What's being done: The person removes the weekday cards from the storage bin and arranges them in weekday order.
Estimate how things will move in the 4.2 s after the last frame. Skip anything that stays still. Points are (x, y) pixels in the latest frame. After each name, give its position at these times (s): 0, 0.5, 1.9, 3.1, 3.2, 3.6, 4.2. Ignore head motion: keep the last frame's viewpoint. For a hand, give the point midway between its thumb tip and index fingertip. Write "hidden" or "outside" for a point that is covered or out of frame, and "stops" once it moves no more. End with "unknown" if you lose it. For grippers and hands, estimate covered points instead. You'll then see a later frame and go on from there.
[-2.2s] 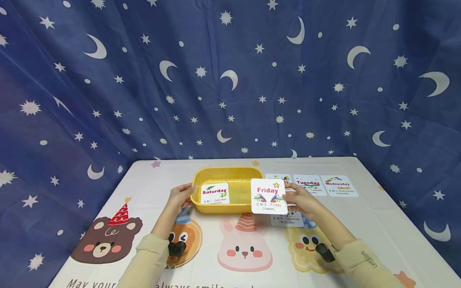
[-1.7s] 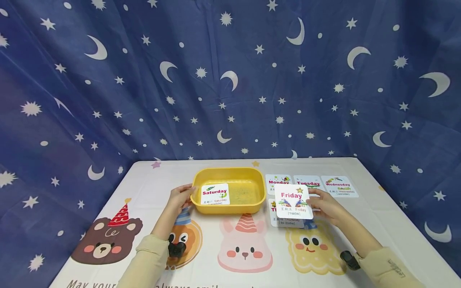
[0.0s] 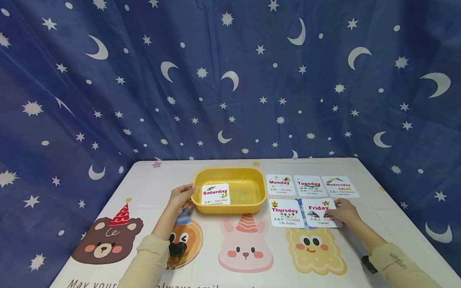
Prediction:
right hand: (330, 209) (330, 210) (327, 196) (279, 181) (275, 180) (259, 179) (243, 183)

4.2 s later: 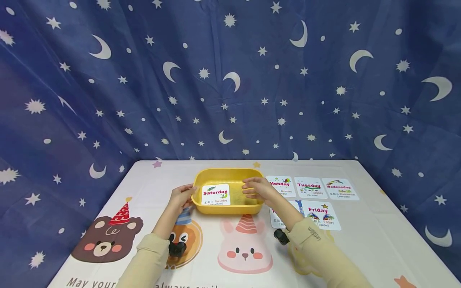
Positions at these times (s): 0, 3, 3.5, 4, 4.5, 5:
Saturday flashcard: (215, 195) hidden (214, 188) (220, 186) (222, 187) (228, 189)

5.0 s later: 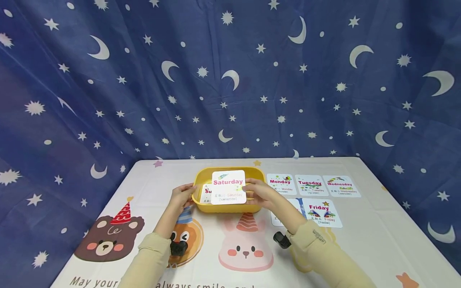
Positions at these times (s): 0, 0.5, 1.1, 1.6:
Saturday flashcard: (228, 187) (240, 191) (261, 192) (278, 193)
right hand: (240, 185) (252, 189) (273, 190) (288, 191)

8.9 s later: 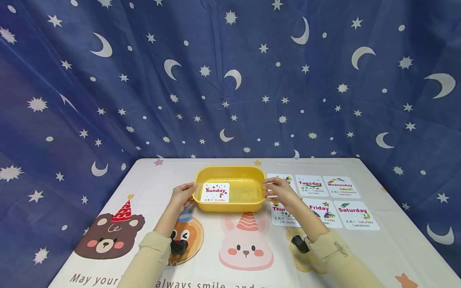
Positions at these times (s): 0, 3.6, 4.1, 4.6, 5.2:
Sunday flashcard: (215, 193) hidden hidden hidden (226, 180)

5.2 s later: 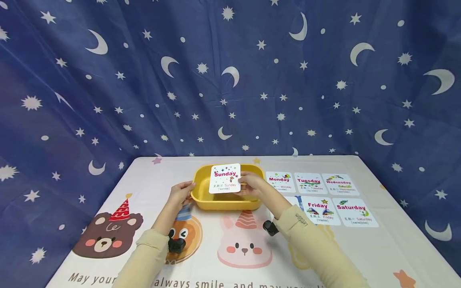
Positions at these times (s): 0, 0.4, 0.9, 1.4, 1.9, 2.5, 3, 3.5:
Sunday flashcard: (225, 178) (232, 182) (245, 189) (265, 201) (282, 226) (292, 240) (293, 244) (293, 246)
right hand: (236, 177) (245, 180) (256, 187) (275, 198) (291, 222) (302, 237) stops

